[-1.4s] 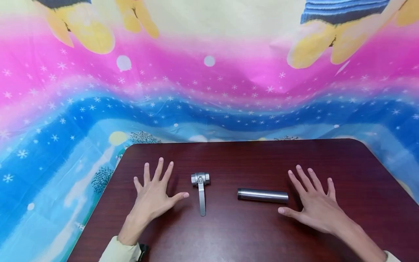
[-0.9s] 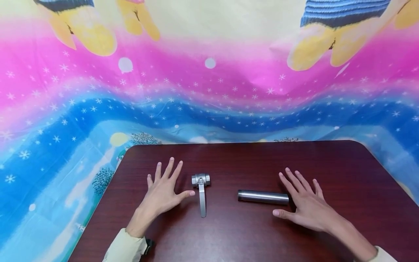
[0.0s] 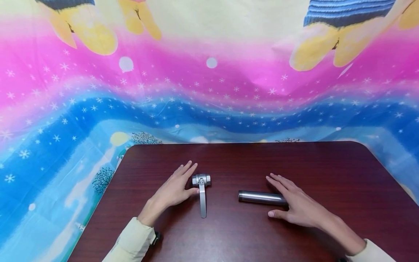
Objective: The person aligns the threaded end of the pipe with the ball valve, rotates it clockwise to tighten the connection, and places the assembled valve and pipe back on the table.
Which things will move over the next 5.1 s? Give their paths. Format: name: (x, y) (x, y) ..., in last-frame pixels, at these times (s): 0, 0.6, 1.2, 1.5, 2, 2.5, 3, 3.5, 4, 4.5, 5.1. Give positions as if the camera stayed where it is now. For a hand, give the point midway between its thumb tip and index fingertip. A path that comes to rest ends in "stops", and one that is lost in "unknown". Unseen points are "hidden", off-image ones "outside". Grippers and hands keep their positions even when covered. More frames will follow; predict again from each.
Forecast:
steel ball valve with lever handle: (202, 183) (202, 183) (202, 184) (202, 183) (201, 187) (200, 185) (199, 180) (201, 177) (205, 175) (211, 174) (212, 174)
threaded steel pipe: (264, 197) (264, 197) (264, 198) (263, 198) (263, 197) (264, 191) (263, 177) (260, 174) (254, 173) (250, 172) (249, 171)
left hand: (199, 177) (201, 177) (202, 179) (202, 179) (201, 182) (199, 182) (199, 177) (203, 172) (207, 171) (212, 170) (213, 170)
right hand: (269, 195) (269, 196) (269, 199) (269, 199) (268, 198) (271, 188) (270, 175) (267, 172) (261, 172) (256, 171) (255, 170)

